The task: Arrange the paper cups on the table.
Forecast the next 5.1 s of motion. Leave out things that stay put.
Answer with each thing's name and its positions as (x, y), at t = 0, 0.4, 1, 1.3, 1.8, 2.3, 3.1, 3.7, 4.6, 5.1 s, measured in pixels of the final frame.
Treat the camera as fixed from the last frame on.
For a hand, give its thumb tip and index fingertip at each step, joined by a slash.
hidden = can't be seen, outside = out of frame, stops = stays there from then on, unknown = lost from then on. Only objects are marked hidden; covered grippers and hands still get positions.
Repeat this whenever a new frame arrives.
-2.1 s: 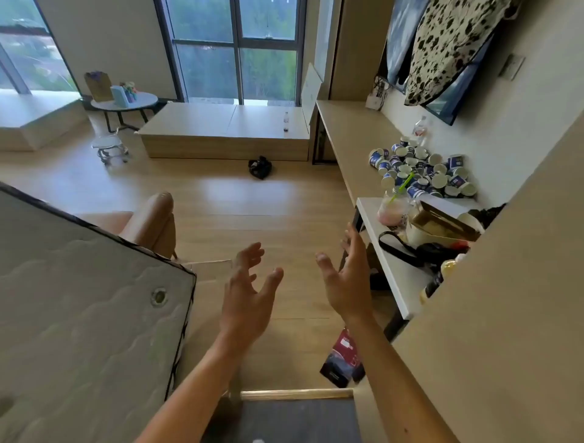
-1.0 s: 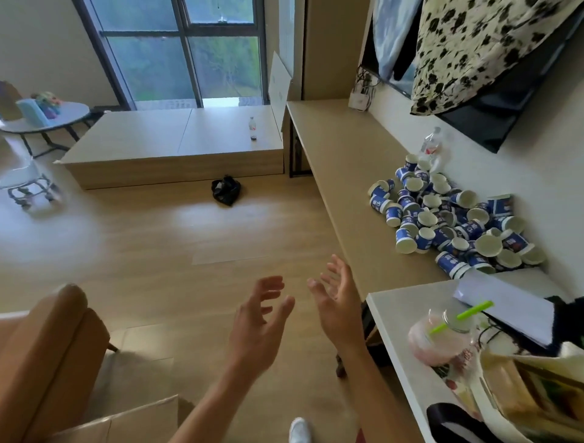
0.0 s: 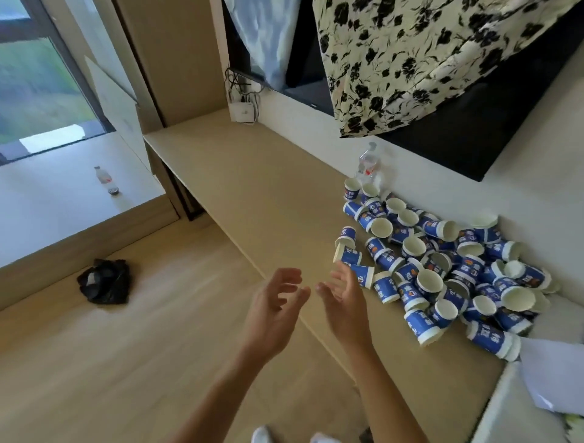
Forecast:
blue paper cup: (346, 239) (346, 239) (346, 239) (346, 239) (346, 239) (342, 236) (300, 183) (298, 173) (267, 145) (243, 122)
blue paper cup: (361, 275) (361, 275) (361, 275) (361, 275) (361, 275) (361, 275) (361, 275) (347, 272) (291, 180) (258, 149)
left hand: (307, 286)/(305, 276) (302, 227)/(305, 223) (308, 188)/(312, 185) (305, 180)/(310, 179) (294, 168)/(298, 169) (291, 167)/(294, 167) (293, 193)/(309, 181) (294, 182)/(305, 171) (267, 157)/(269, 144) (244, 130)/(243, 122)
right hand: (312, 278)/(335, 259) (314, 235)/(336, 228) (316, 193)/(336, 205) (315, 202)/(333, 207) (319, 208)/(335, 215) (331, 238)/(353, 234) (290, 177)/(314, 176) (339, 258)/(345, 245) (277, 169)/(293, 164) (244, 135)/(260, 138)

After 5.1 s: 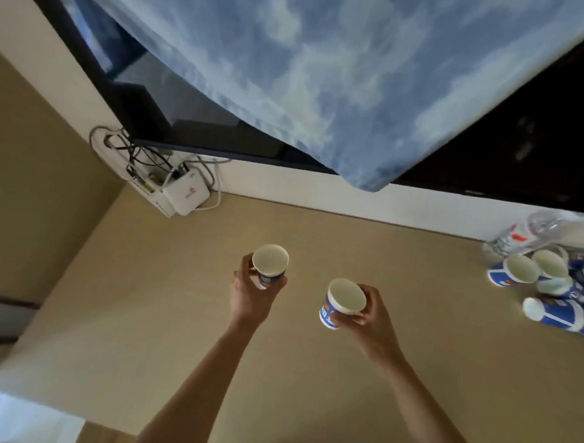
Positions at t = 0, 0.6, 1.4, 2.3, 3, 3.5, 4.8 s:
blue paper cup: (270, 265) (252, 204) (256, 197) stops
blue paper cup: (342, 302) (304, 287) (308, 283) (283, 202) stops
left hand: (285, 279)/(261, 257) (261, 216)/(246, 200) (266, 211)/(249, 194) (263, 287)/(257, 273) (264, 286)/(257, 271) (336, 302)/(329, 287) (489, 413)/(489, 398)
right hand: (332, 320)/(349, 291) (294, 303)/(313, 281) (298, 299)/(317, 277) (276, 217)/(289, 198) (281, 223)/(301, 206) (352, 288)/(377, 275) (510, 302)/(518, 289)

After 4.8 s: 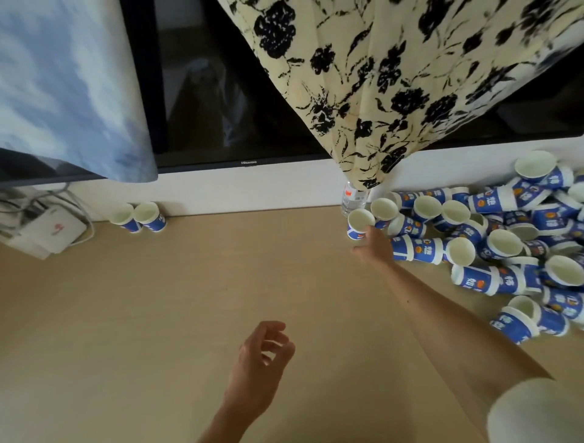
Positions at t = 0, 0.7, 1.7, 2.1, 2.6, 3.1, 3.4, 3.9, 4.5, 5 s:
blue paper cup: (360, 224) (332, 302) (300, 314) (302, 317) (292, 308) (231, 306) (186, 300) (132, 290) (116, 273) (115, 273)
blue paper cup: (401, 248) (401, 248) (382, 248) (369, 250) (338, 291) (266, 302) (221, 298) (175, 230) (173, 216) (172, 214)
left hand: (290, 344)/(287, 331) (345, 326)/(325, 282) (316, 332)/(295, 300) (318, 335)/(297, 304) (306, 324)/(292, 300) (238, 315)/(231, 295) (187, 306)/(184, 292) (143, 297)/(119, 283) (128, 283)/(103, 267) (129, 284)/(104, 268)
right hand: (356, 250)/(363, 237) (359, 310)/(358, 304) (392, 257)/(394, 254) (388, 253)/(385, 252) (344, 279)/(354, 280) (254, 305)/(266, 279) (206, 289)/(215, 281) (166, 243)/(177, 223) (166, 227)/(177, 210) (172, 230)/(191, 211)

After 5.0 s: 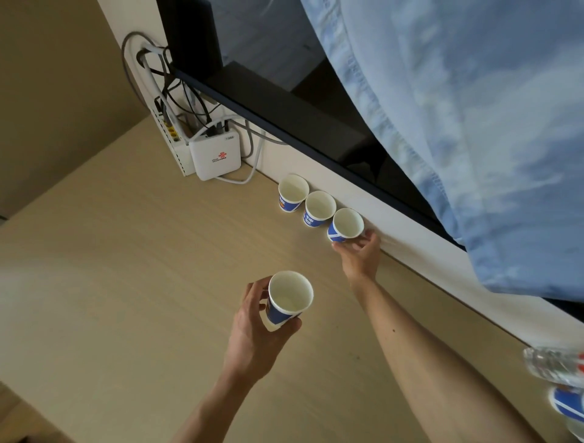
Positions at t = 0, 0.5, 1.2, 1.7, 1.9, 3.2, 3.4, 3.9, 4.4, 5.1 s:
blue paper cup: (288, 296) (328, 305) (371, 251) (371, 244) stops
left hand: (298, 322)/(282, 282) (338, 329)/(313, 292) (316, 338)/(299, 307) (308, 336)/(293, 305) (309, 342)/(296, 311) outside outside outside outside outside
right hand: (333, 244)/(360, 233) (328, 328)/(327, 290) (355, 259)/(376, 249) (353, 252)/(377, 242) (357, 261)/(382, 250) outside outside outside outside outside

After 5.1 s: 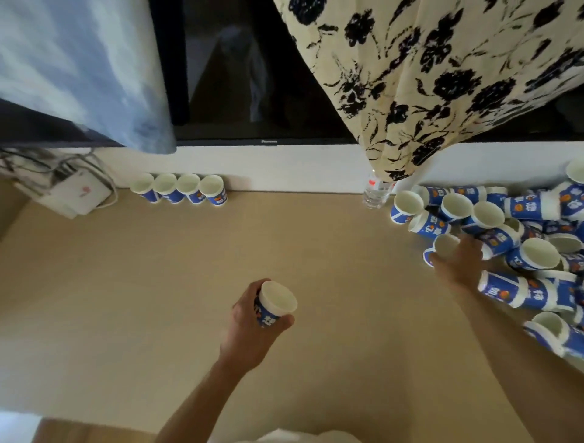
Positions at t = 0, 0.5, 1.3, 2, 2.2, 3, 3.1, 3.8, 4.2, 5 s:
blue paper cup: (273, 303) (199, 279) (152, 241) (156, 246) (161, 245) (234, 209) (245, 199) (258, 188) stops
blue paper cup: (442, 249) (303, 236) (238, 192) stops
blue paper cup: (543, 337) (543, 337) (543, 337) (543, 337) (543, 337) (543, 337) (543, 337) (543, 337) (543, 337) (526, 340)
left hand: (291, 318)/(273, 283) (240, 295)/(215, 270) (203, 268)/(182, 248) (201, 269)/(178, 249) (204, 266)/(183, 249) (217, 253)/(199, 237) (216, 257)/(199, 243) (216, 266)/(200, 251) (239, 277)/(224, 256) (343, 339)/(342, 314)
right hand: (428, 254)/(460, 238) (294, 244)/(314, 217) (229, 200)/(246, 173) (237, 211)/(257, 188) (245, 242)/(257, 221) (242, 229)/(250, 211) (249, 217)/(260, 200) (256, 203)/(272, 188) (291, 258)/(306, 238) (508, 339)/(553, 340)

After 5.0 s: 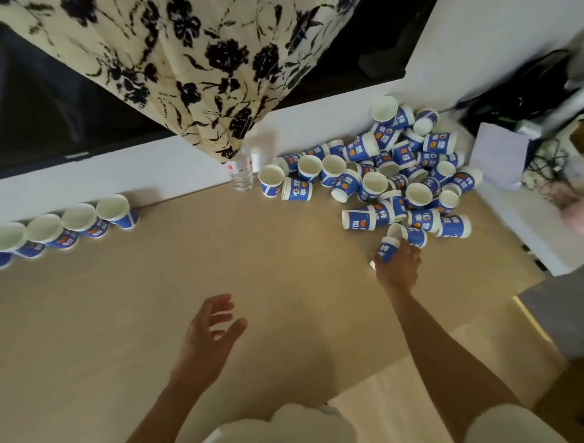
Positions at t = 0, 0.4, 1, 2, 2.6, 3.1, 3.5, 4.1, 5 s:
blue paper cup: (387, 251) (364, 270) (239, 278) (156, 311) (259, 355) (266, 360) (286, 362) (262, 366) (250, 371)
blue paper cup: (359, 220) (359, 220) (359, 220) (278, 256) (286, 321) (289, 330) (292, 333) (281, 327) (278, 317)
blue paper cup: (410, 236) (410, 236) (410, 236) (410, 236) (410, 236) (460, 304) (421, 296) (413, 291) (416, 300)
blue paper cup: (383, 213) (383, 213) (383, 213) (383, 213) (383, 213) (383, 213) (391, 307) (384, 300) (379, 315)
left hand: (243, 322)/(234, 300) (273, 319)/(261, 296) (263, 298)/(246, 271) (230, 310)/(211, 293) (245, 354)/(270, 321) (246, 334)/(268, 327) (248, 360)/(272, 331) (244, 356)/(263, 326) (233, 326)/(262, 316)
right hand: (376, 257)/(401, 243) (340, 281)/(364, 260) (332, 241)/(341, 198) (273, 270)/(285, 244) (271, 346)/(278, 291) (430, 295)/(473, 286) (375, 313)/(407, 290) (377, 305)/(412, 279) (391, 305)/(439, 290)

